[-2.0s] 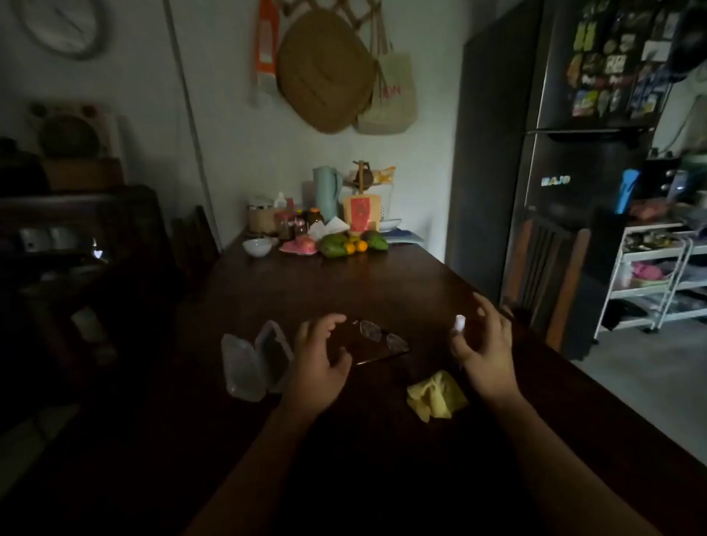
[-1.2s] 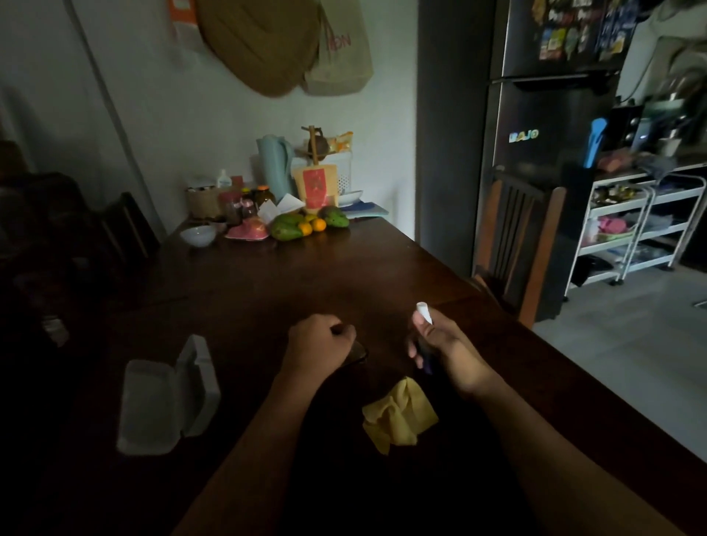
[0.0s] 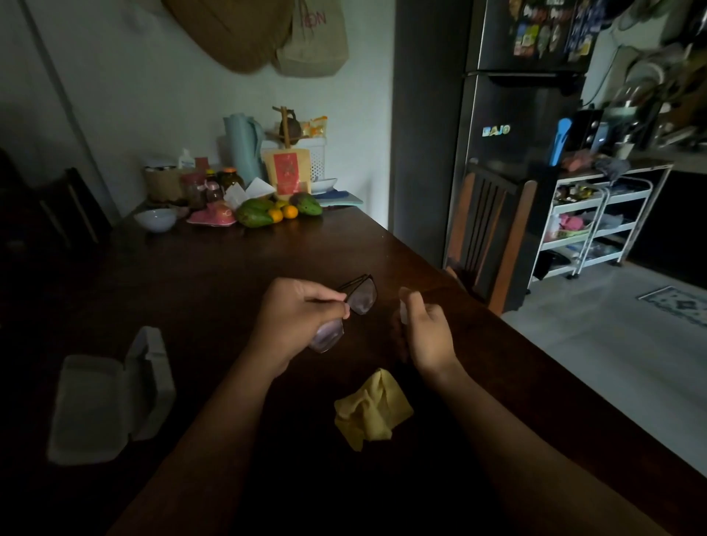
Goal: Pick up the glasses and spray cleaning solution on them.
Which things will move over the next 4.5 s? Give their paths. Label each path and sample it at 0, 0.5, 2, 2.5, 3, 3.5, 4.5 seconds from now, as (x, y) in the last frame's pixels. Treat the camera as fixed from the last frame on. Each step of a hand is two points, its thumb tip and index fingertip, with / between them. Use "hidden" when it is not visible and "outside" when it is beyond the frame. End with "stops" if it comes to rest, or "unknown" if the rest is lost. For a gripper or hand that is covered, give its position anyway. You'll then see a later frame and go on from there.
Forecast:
dark-framed eyeglasses: (348, 307) (360, 318) (325, 322) (326, 345) (248, 335) (318, 321) (326, 297)
small white spray bottle: (405, 323) (402, 324) (390, 331) (390, 332) (388, 333) (390, 331) (399, 321)
left hand: (346, 307)/(349, 298) (359, 319)/(361, 307) (323, 327)/(324, 314) (325, 328)/(335, 306) (339, 320)/(318, 333) (310, 336)/(310, 323) (300, 308)/(297, 292)
right hand: (403, 288)/(398, 330) (401, 290)/(405, 328) (380, 296)/(373, 339) (381, 295)/(372, 338) (380, 293)/(371, 337) (381, 293)/(375, 338) (395, 285)/(388, 333)

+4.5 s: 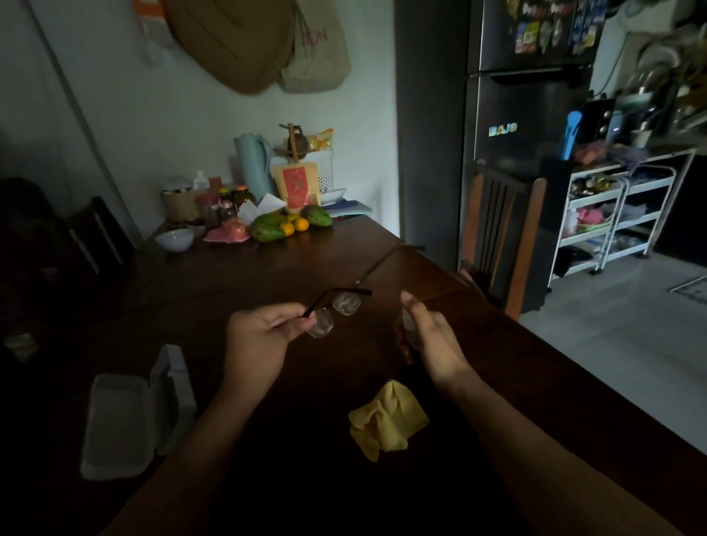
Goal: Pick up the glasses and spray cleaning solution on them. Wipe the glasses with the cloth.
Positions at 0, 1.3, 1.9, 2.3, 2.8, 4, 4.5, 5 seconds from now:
dark-framed eyeglasses: (336, 307) (358, 323) (359, 316) (357, 318) (357, 321) (346, 319) (311, 317) (299, 330)
small white spray bottle: (410, 328) (406, 332) (386, 343) (393, 337) (394, 336) (407, 330) stops
left hand: (311, 320)/(307, 304) (326, 344)/(326, 327) (324, 335)/(324, 322) (320, 338)/(322, 326) (320, 338)/(322, 326) (307, 336)/(308, 321) (276, 335)/(274, 319) (266, 345)/(265, 332)
right hand: (403, 293)/(400, 341) (398, 301)/(401, 340) (378, 314)/(392, 356) (384, 311)/(392, 345) (388, 311)/(393, 344) (399, 295)/(393, 331) (391, 337)/(393, 330) (431, 323)/(433, 287)

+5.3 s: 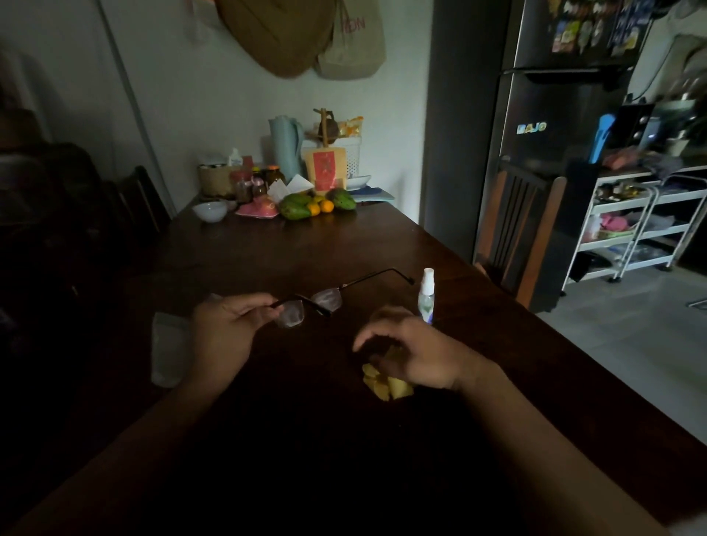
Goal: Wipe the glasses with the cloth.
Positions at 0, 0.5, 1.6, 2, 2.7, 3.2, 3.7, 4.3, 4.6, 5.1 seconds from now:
dark-framed eyeglasses: (310, 304) (316, 318) (320, 335) (328, 337) (333, 334) stops
yellow cleaning cloth: (387, 381) (362, 360) (349, 344) (348, 344) (345, 346) (350, 329) (345, 333) (358, 330) (354, 336) (359, 340)
left hand: (276, 310)/(277, 297) (279, 322)/(287, 314) (292, 331)/(300, 323) (298, 340)/(305, 330) (302, 361)/(324, 357) (303, 353)/(319, 349) (298, 354)/(313, 349) (305, 358)/(322, 351) (308, 361)/(321, 359) (302, 357)/(319, 357)
right hand: (373, 359)/(356, 349) (371, 357)/(353, 343) (360, 350)/(338, 330) (365, 348)/(342, 329) (363, 352)/(339, 331) (359, 336)/(344, 322) (357, 347)/(338, 323) (364, 339)/(350, 314) (364, 349)/(343, 321) (364, 347)/(342, 326)

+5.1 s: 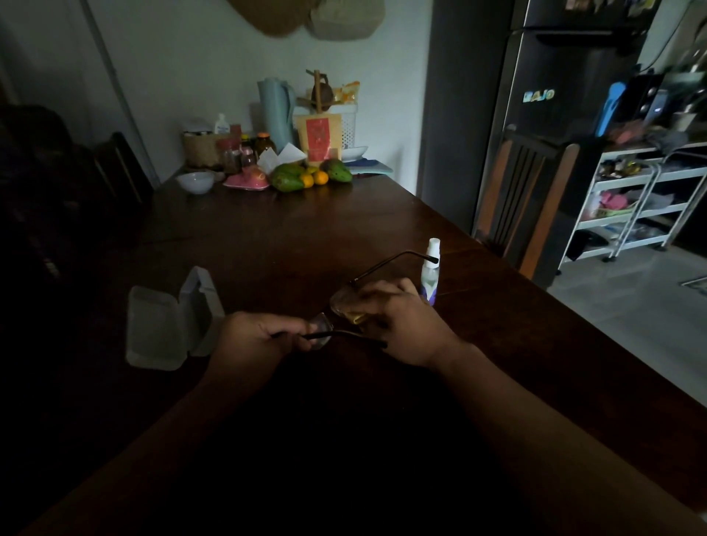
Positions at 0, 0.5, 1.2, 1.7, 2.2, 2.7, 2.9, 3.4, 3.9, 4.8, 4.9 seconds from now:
yellow cleaning cloth: (357, 316) (349, 317) (358, 315) (351, 298) (355, 306) (352, 310) (358, 312) (348, 318) (363, 311) (326, 338) (332, 338)
left hand: (295, 335)/(314, 335) (293, 335)/(315, 328) (296, 337)/(318, 329) (294, 340)/(316, 329) (292, 337)/(316, 334) (289, 336)/(312, 323) (287, 339)/(311, 335) (291, 339)/(316, 333) (292, 337)/(311, 323) (295, 321)/(297, 310) (296, 322)/(297, 311)
right hand: (362, 323)/(339, 301) (360, 332)/(335, 297) (365, 328)/(342, 298) (364, 326)/(337, 283) (369, 328)/(336, 297) (365, 328)/(333, 299) (365, 326)/(336, 303) (354, 336)/(334, 307) (364, 317)/(349, 304) (330, 341)/(302, 327) (336, 341)/(308, 321)

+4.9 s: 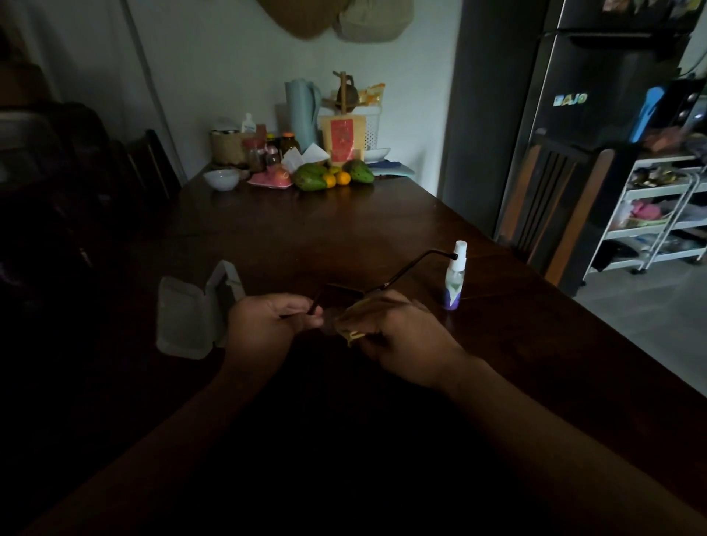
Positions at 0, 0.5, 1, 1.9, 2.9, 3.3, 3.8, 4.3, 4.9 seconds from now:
dark-framed eyeglasses: (341, 308) (338, 311) (338, 313) (336, 307) (336, 312) (339, 307) (335, 301) stops
yellow cleaning cloth: (353, 336) (358, 333) (355, 336) (350, 336) (348, 343) (346, 337) (340, 337) (331, 339) (335, 341)

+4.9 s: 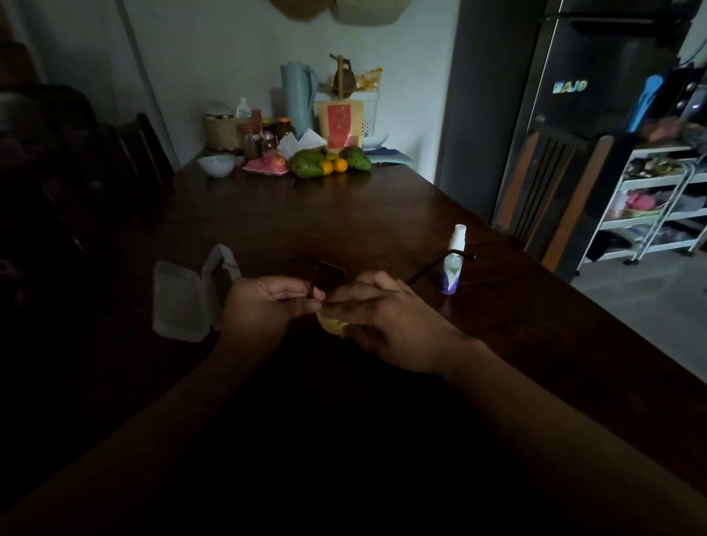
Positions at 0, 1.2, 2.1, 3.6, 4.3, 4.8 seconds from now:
dark-framed eyeglasses: (329, 282) (334, 296) (338, 299) (335, 291) (336, 295) (329, 292)
yellow cleaning cloth: (334, 324) (342, 323) (351, 326) (333, 326) (343, 324) (336, 328)
left hand: (317, 304)/(320, 287) (317, 304)/(319, 291) (320, 307)/(321, 299) (317, 308)/(314, 300) stops
right hand: (352, 334)/(318, 303) (369, 329)/(330, 310) (374, 326)/(342, 313) (352, 341)/(317, 305) (361, 331)/(333, 302) (354, 333)/(324, 301)

